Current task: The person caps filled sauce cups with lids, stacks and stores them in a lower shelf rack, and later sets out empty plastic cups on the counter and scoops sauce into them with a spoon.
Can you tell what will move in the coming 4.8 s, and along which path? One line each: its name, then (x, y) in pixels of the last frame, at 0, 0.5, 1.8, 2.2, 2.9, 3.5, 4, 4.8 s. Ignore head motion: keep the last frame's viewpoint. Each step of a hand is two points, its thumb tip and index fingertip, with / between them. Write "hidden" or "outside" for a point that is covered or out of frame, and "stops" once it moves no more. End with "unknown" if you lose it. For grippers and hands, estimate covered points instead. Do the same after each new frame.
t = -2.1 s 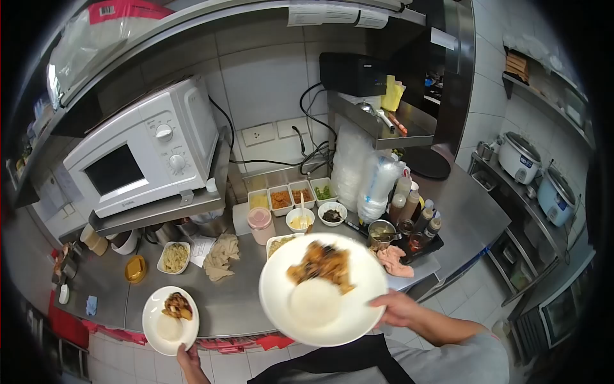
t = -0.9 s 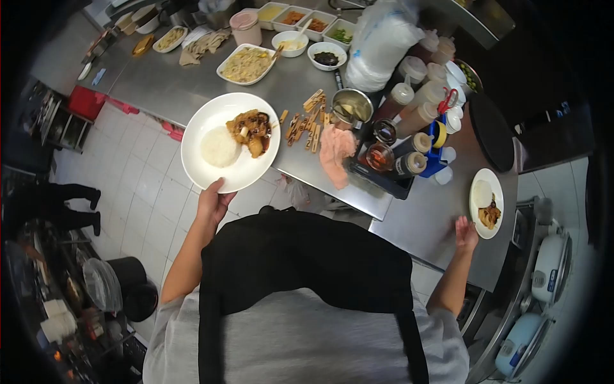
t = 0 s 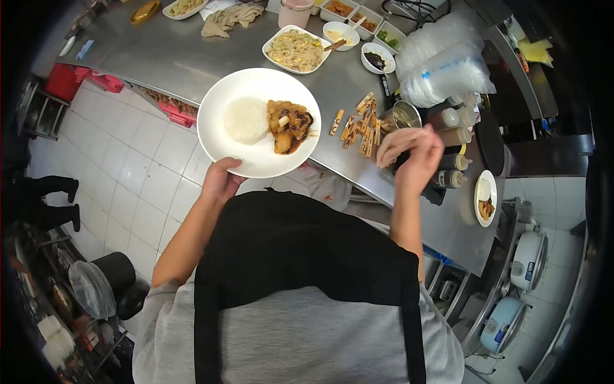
white plate with rice and saucy chicken: (259, 123) (249, 116) (248, 112) (249, 111) (244, 101) (474, 199) (506, 158) (496, 146)
pink cloth: (400, 145) (354, 134) (296, 157) (287, 157) (366, 157) (394, 163) stops
left hand: (239, 161)/(244, 147) (217, 147)/(226, 137) (213, 144)/(222, 129) (215, 144)/(223, 128) (204, 150)/(216, 123) (481, 216)/(478, 198) (492, 193)/(491, 164) (374, 180)/(370, 154)
right hand: (427, 137)/(428, 131) (354, 120)/(354, 107) (308, 130)/(303, 126) (292, 143)/(285, 137) (361, 174)/(367, 162) (498, 254)/(497, 235) (509, 175)/(506, 169) (509, 157)/(505, 155)

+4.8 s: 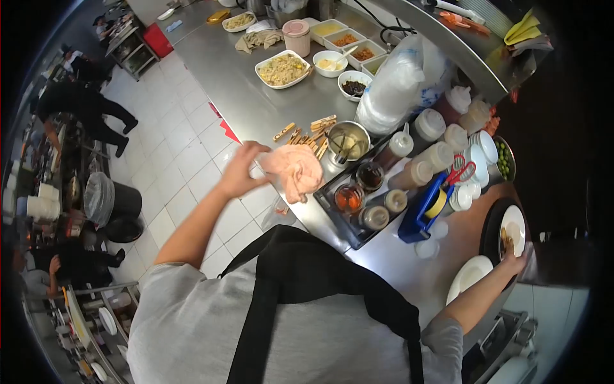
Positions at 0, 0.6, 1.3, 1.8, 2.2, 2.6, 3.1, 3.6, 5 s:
white plate with rice and sliced meat: (468, 280) (468, 280) (468, 280) (470, 293) (470, 293) (471, 295) (472, 298) (475, 300) (472, 305)
pink cloth: (294, 170) (350, 176) (434, 348) (435, 338) (452, 339) (451, 337) (450, 332) (452, 331) (393, 322)
left hand: (271, 178)/(270, 150) (331, 169)/(346, 152) (424, 340)/(439, 334) (453, 304)/(451, 292) (453, 305)/(454, 292) (452, 305)/(455, 291) (450, 305)/(453, 289) (452, 302)/(450, 298) (351, 317)/(366, 307)
right hand: (523, 247)/(520, 246) (359, 237)/(418, 202) (456, 375)/(462, 372) (448, 353)/(449, 353) (477, 328)/(478, 328) (465, 328)/(473, 321) (464, 329)/(466, 324) (472, 331)/(474, 326) (403, 327)/(402, 325)

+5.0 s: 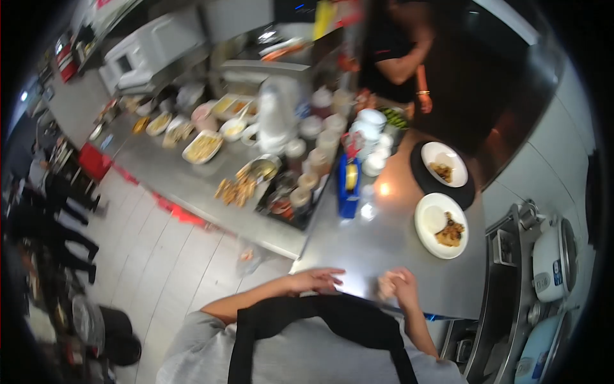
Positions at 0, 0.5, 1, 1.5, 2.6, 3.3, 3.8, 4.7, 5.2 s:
pink cloth: (389, 286) (185, 214) (219, 177) (221, 177) (221, 177) (224, 180) (185, 165) (222, 178) (224, 145)
white paper order ticket: hidden hidden outside outside (180, 123) stops
left hand: (332, 283)/(343, 273) (173, 298)/(177, 291) (161, 251)/(165, 246) (159, 203)/(163, 196) (178, 125)/(175, 122) (164, 172)/(164, 155) (164, 182)/(163, 163) (151, 235)/(146, 217) (157, 225)/(156, 206)
right hand: (392, 275)/(390, 275) (166, 216)/(167, 212) (193, 164)/(197, 156) outside (181, 175)/(186, 169) (211, 177)/(214, 169) (176, 164)/(179, 160) (218, 155)/(222, 156) (215, 103)/(222, 106)

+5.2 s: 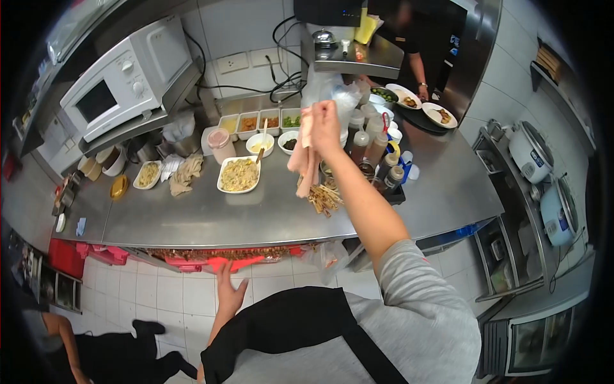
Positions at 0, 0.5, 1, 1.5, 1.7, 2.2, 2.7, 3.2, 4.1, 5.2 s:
pink cloth: (304, 154) (298, 135) (282, 191) (273, 202) (261, 249) (283, 211) (290, 217) stops
left hand: (246, 281)/(232, 262) (305, 217)/(299, 205) (264, 276)/(259, 266) (266, 293)/(262, 285) (272, 290)/(268, 282) (270, 296)/(268, 289) (204, 311)/(190, 308) (179, 317)/(169, 314) (267, 287)/(261, 284) (238, 358)/(236, 357)
right hand: (315, 104)/(318, 108) (312, 98)/(310, 97) (276, 156)/(272, 159) (269, 219)/(260, 213) (262, 249)/(253, 248) (276, 227)/(273, 216) (459, 71)/(460, 61) (460, 134)/(455, 124) (430, 224)/(434, 215) (299, 295)/(303, 290)

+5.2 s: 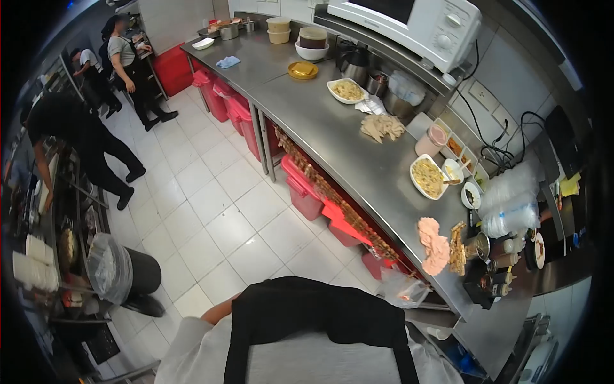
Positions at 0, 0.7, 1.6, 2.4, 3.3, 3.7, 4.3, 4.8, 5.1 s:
stack of clear plastic sauce cups: hidden hidden (295, 36) (240, 52) (264, 44) (271, 47) (269, 48) (269, 44) (267, 42)
short stack of clear plastic sauce cups: hidden hidden hidden hidden (261, 48) (284, 28) stops
right hand: (364, 296)/(367, 294) (325, 135)/(328, 129) (279, 41)/(295, 38) (247, 55)/(249, 48) (259, 46)/(268, 41) (266, 47)/(276, 46) (264, 48)/(274, 49) (264, 44)/(273, 40) (264, 43)/(269, 36)

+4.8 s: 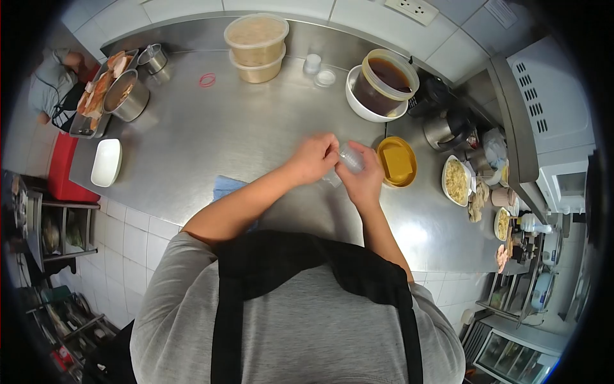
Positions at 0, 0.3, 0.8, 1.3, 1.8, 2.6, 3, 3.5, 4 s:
stack of clear plastic sauce cups: (350, 159) (349, 159) (349, 163) (361, 161) (363, 166) (363, 163) (356, 167) (363, 174) (355, 171)
clear plastic sauce cup: hidden hidden hidden hidden (341, 153) (354, 126) stops
clear plastic sauce cup: hidden hidden hidden hidden hidden (332, 142) (322, 122) stops
clear plastic sauce cup: hidden hidden hidden hidden hidden hidden (344, 159) (333, 136) (333, 136)
left hand: (337, 153)/(333, 152) (339, 148)/(335, 152) (342, 148)/(338, 151) (349, 157)/(347, 156) (337, 154)/(334, 151) (328, 144)/(325, 139) (340, 159)/(338, 159) (353, 173)/(353, 172) (295, 143)/(293, 140)
right hand: (336, 163)/(352, 143) (339, 163)/(348, 141) (343, 164)/(349, 144) (348, 164)/(361, 143) (351, 166)/(362, 148) (348, 166)/(366, 147) (343, 169)/(357, 151) (350, 176)/(362, 155) (340, 177)/(352, 155)

